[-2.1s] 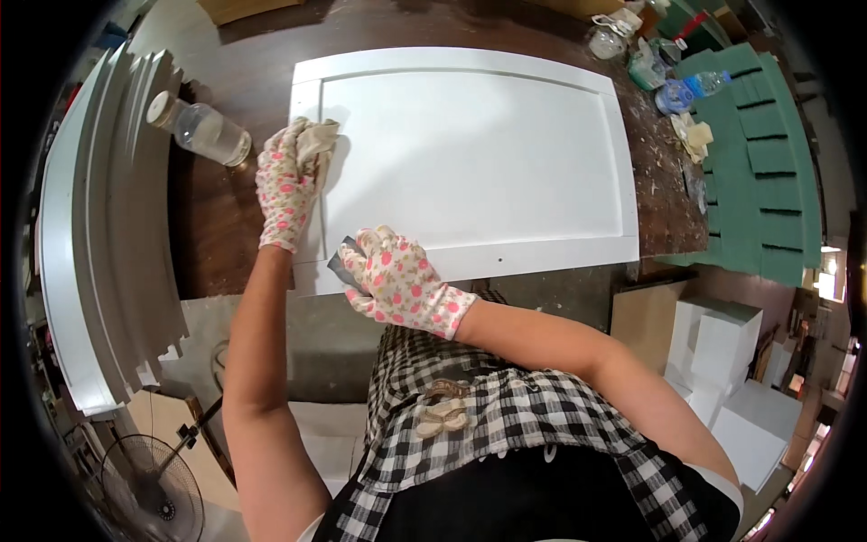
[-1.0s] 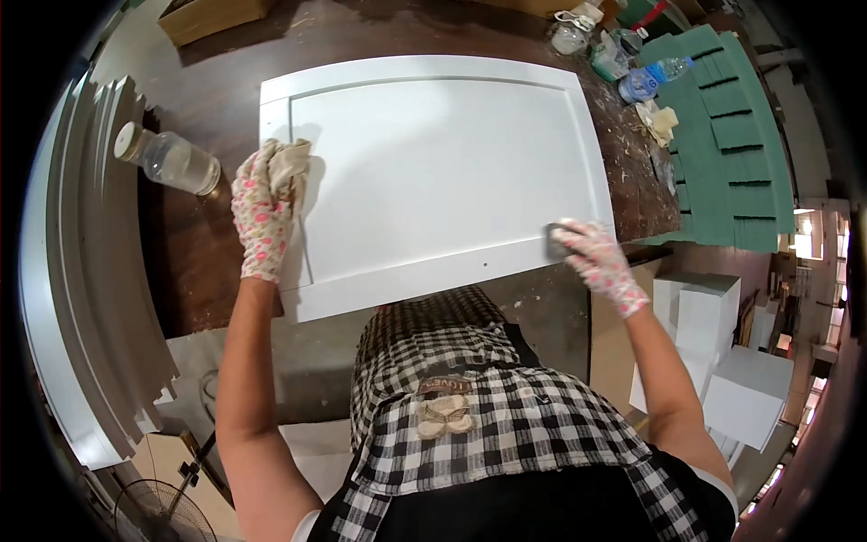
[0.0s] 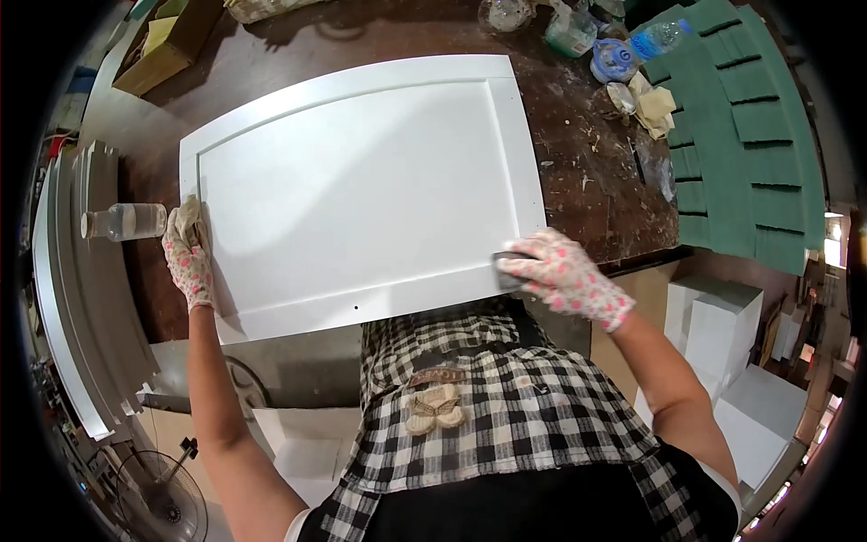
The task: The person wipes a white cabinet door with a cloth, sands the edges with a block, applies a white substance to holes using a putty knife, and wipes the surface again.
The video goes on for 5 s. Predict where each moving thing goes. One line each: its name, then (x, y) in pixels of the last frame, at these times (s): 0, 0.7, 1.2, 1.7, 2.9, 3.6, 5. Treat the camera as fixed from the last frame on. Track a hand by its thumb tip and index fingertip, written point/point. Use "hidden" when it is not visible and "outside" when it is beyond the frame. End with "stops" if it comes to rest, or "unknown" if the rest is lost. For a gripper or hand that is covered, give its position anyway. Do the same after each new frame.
beige cloth: (188, 221) (197, 220) (196, 221) (203, 226) (325, 266) (334, 263) (352, 286)
gray sanding block: (508, 270) (498, 93) (524, 175) (341, 105) (198, 245) (202, 297) (327, 75)
left hand: (193, 224)/(177, 208) (203, 225)/(180, 206) (202, 228)/(181, 210) (210, 234)/(185, 215) (342, 299)/(327, 249) (357, 284)/(334, 244) (341, 322)/(332, 271)
right hand: (523, 289)/(500, 264) (515, 111)/(496, 93) (541, 203)/(523, 172) (359, 118)/(339, 103) (211, 251)/(181, 243) (211, 286)/(185, 287) (328, 78)/(326, 62)

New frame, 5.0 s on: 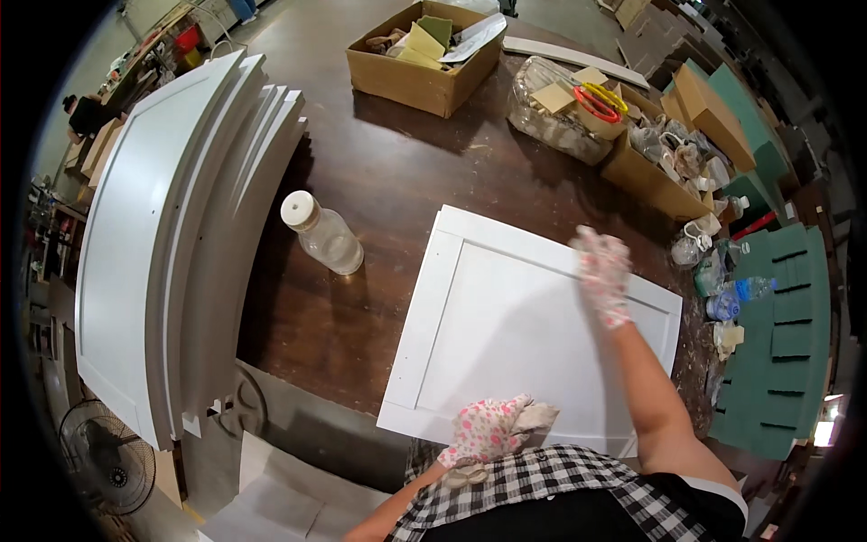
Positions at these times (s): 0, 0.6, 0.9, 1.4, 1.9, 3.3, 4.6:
white cabinet door: (535, 339) (535, 339) (535, 339) (535, 339) (539, 354) (553, 365) (553, 371)
beige cloth: (536, 417) (519, 414) (515, 410) (413, 340) (385, 385) (425, 277) (427, 276)
gray sanding block: (583, 244) (535, 220) (694, 311) (700, 351) (681, 339) (468, 461) (478, 496)
left hand: (514, 439)/(522, 399) (511, 430)/(517, 394) (511, 426)/(516, 392) (420, 349)/(402, 322) (397, 401)/(365, 378) (435, 296)/(416, 269) (436, 292)/(418, 274)
right hand: (583, 248)/(587, 232) (526, 229)/(532, 212) (690, 305)/(695, 299) (693, 351)/(704, 337) (669, 336)/(676, 319) (458, 457)/(475, 429) (472, 492)/(494, 471)

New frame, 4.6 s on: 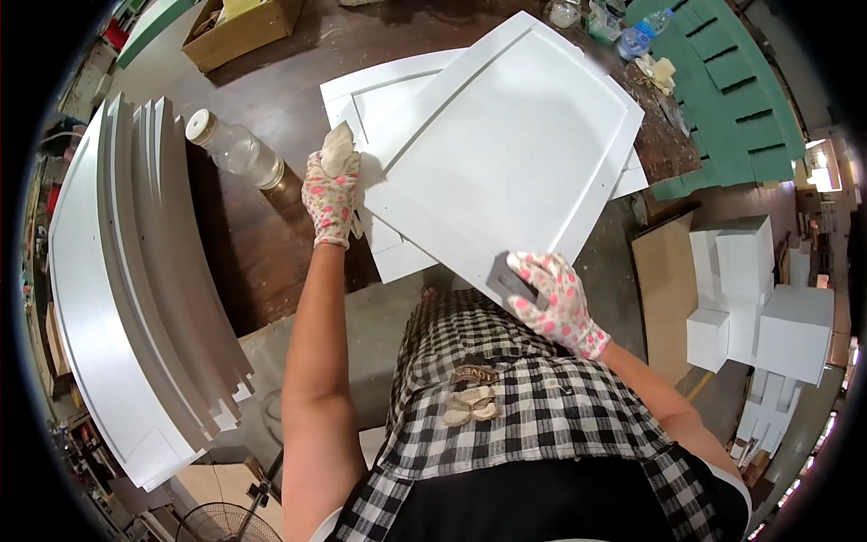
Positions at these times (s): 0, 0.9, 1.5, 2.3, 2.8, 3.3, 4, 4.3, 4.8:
white cabinet door: (504, 156) (500, 151) (498, 155) (506, 131) (494, 133) (474, 151) stops
beige cloth: (337, 149) (333, 151) (322, 155) (368, 239) (371, 233) (291, 158) (551, 122) (480, 139) (430, 166)
gray sanding block: (511, 280) (501, 279) (552, 236) (614, 85) (616, 88) stops
left hand: (353, 154)/(331, 156) (349, 154)/(328, 156) (342, 158)/(316, 156) (374, 219)/(366, 222) (374, 213)/(360, 204) (295, 138)/(289, 133) (558, 115)/(510, 103) (482, 148)/(451, 137) (423, 176)/(378, 137)
right hand: (513, 299)/(514, 260) (500, 295)/(506, 257) (559, 243)/(549, 217) (614, 80)/(613, 72) (591, 75)/(586, 68) (617, 144)/(615, 145) (559, 128)/(538, 109) (520, 119)/(495, 109) (445, 160)/(427, 151)

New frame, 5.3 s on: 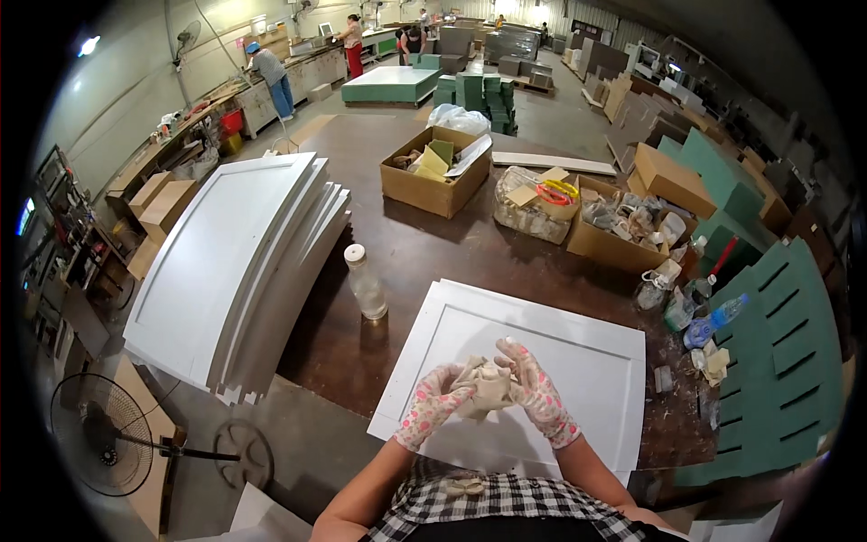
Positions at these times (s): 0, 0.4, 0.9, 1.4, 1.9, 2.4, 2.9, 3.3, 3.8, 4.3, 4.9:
beige cloth: (488, 385) (462, 395) (468, 393) (488, 377) (452, 340) (441, 299) (472, 320) (437, 324) (449, 301) (419, 374) (409, 372)
clear bottle with white cap: (366, 285) (366, 285) (370, 287) (371, 295) (394, 352) (394, 320) (353, 301) stops
left hand: (471, 390)/(472, 374) (459, 392)/(457, 372) (387, 312)/(347, 283) (387, 323)/(373, 297) (378, 372)/(372, 340) (395, 336)/(384, 307) (380, 356)/(359, 337) (474, 475)/(476, 452) (486, 475)/(478, 457) (486, 473)/(484, 458) (496, 455)/(494, 449)
right hand: (512, 391)/(505, 344) (478, 398)/(452, 363) (452, 407)/(453, 378) (481, 374)/(476, 363) (461, 328)/(448, 313) (448, 291)/(440, 273) (465, 322)/(462, 302) (437, 336)/(435, 309) (434, 313)/(434, 289) (424, 345)/(396, 342) (410, 400)/(393, 391)

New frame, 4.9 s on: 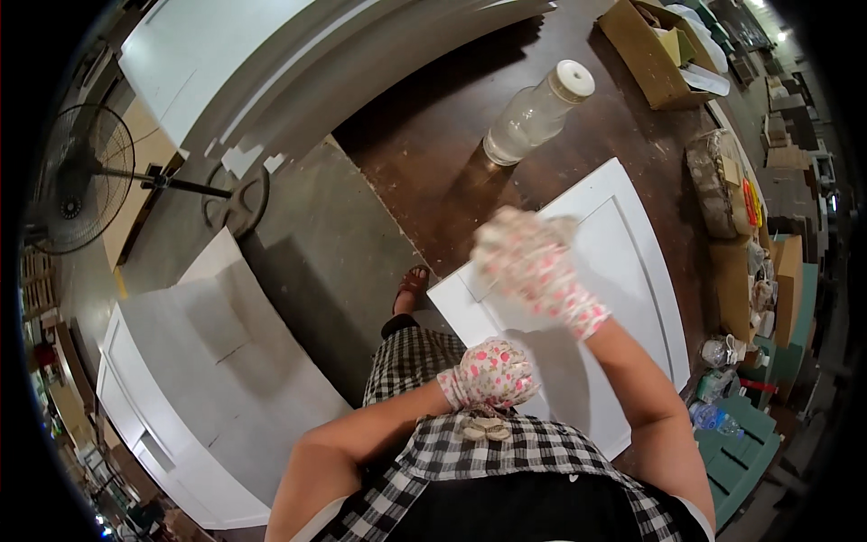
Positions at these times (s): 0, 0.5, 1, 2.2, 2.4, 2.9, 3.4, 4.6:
beige cloth: (522, 247) (462, 287) (528, 214) (651, 246) (614, 181) (645, 252) (667, 347) (677, 366)
left hand: (522, 389)/(524, 381) (536, 380)/(531, 375) (528, 368)/(524, 363) (577, 214)/(568, 169) (581, 217)/(574, 174) (576, 210)/(571, 169) (558, 192)/(555, 152) (558, 178)/(551, 140)
right hand: (497, 279)/(486, 255) (489, 280)/(475, 262) (504, 215)/(511, 182) (632, 220)/(640, 217) (593, 165)/(607, 152) (640, 234)/(644, 231) (664, 333)/(665, 332) (670, 360)/(683, 351)

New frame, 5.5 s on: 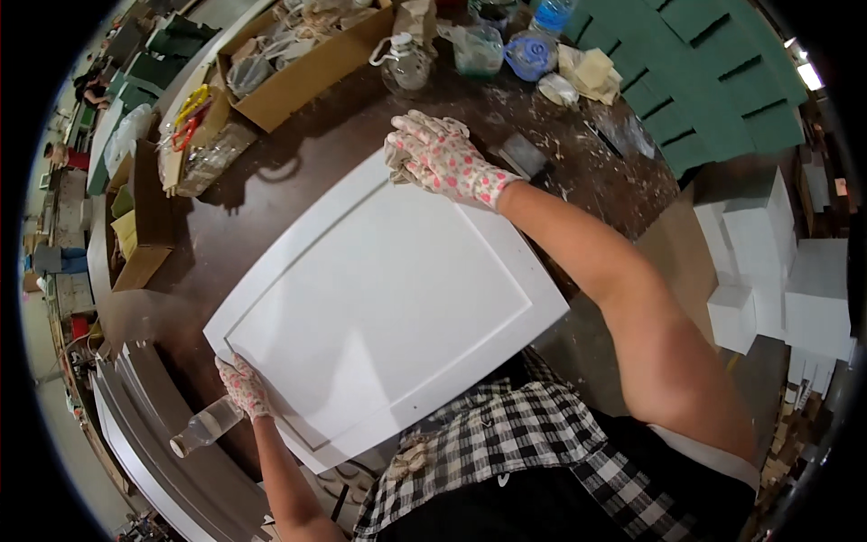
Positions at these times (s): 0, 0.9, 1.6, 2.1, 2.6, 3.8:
beige cloth: (420, 149) (555, 302) (351, 418) (350, 414) (331, 412) (435, 370)
left hand: (234, 356)/(216, 358) (242, 338)/(220, 334) (247, 325)/(221, 323) stops
right hand: (416, 171)/(402, 142) (526, 306)/(524, 289) (337, 433)/(335, 413) (343, 441)/(345, 407) (337, 444)/(319, 412) (410, 390)/(404, 362)

